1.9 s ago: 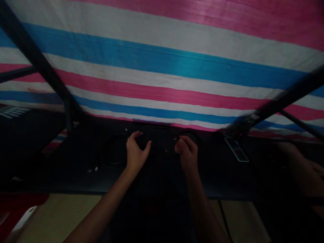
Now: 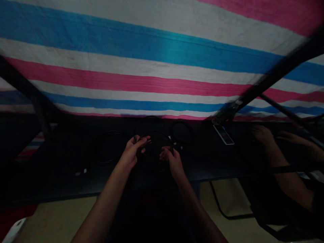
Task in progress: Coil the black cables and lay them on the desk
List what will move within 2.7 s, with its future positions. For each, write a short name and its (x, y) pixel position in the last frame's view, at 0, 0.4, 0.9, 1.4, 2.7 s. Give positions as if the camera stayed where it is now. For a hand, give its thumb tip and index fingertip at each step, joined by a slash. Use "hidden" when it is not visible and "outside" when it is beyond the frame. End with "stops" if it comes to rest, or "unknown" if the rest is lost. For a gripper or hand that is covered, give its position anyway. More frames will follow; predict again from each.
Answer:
long black cable: (153, 147) (161, 149) (155, 189) (157, 193) hidden
left hand: (147, 140)/(138, 141) (138, 135)/(143, 135) (151, 190)/(138, 203) (141, 189)/(133, 207) (139, 203)/(134, 210)
right hand: (164, 148)/(162, 149) (194, 135)/(175, 142) (164, 169)/(149, 178) (176, 184)/(180, 195) (165, 207)/(163, 211)

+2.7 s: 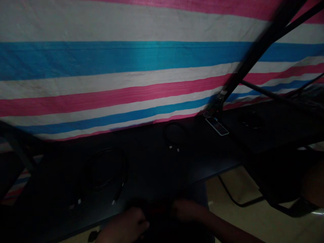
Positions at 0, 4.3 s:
right hand: (174, 216)/(173, 221) (174, 224)/(175, 229)

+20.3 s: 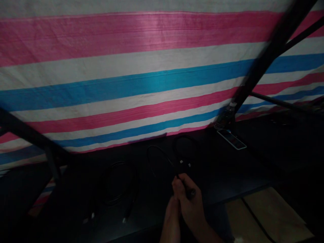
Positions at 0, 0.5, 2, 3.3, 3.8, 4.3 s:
long black cable: (163, 170) hidden (165, 197) (151, 180) (145, 176) (159, 178)
left hand: (175, 195)/(181, 193) (180, 205)/(181, 193) (140, 188)/(147, 189) (119, 182)/(122, 202) (120, 181)/(128, 202) (149, 185)/(151, 210)
right hand: (175, 178)/(172, 187) (169, 220)/(160, 223) (180, 188)/(189, 203) (181, 184)/(173, 198) (169, 189)/(158, 190) (182, 177)/(170, 185)

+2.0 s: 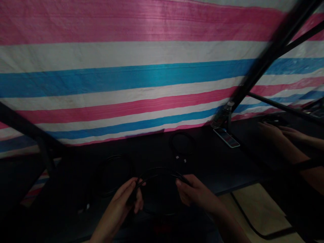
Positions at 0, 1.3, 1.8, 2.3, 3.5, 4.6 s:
long black cable: (160, 189) (147, 172) (142, 169) (155, 171) (173, 189) (165, 189)
left hand: (136, 180)/(143, 181) (115, 174)/(117, 193) (117, 173)/(124, 193) (145, 177)/(146, 200) (180, 189)/(184, 190) (148, 169)/(141, 173)
right hand: (175, 181)/(183, 195) (176, 177)/(168, 191) (165, 182)/(154, 182) (178, 170)/(166, 178) (175, 162)/(166, 184) (175, 178)/(175, 191)

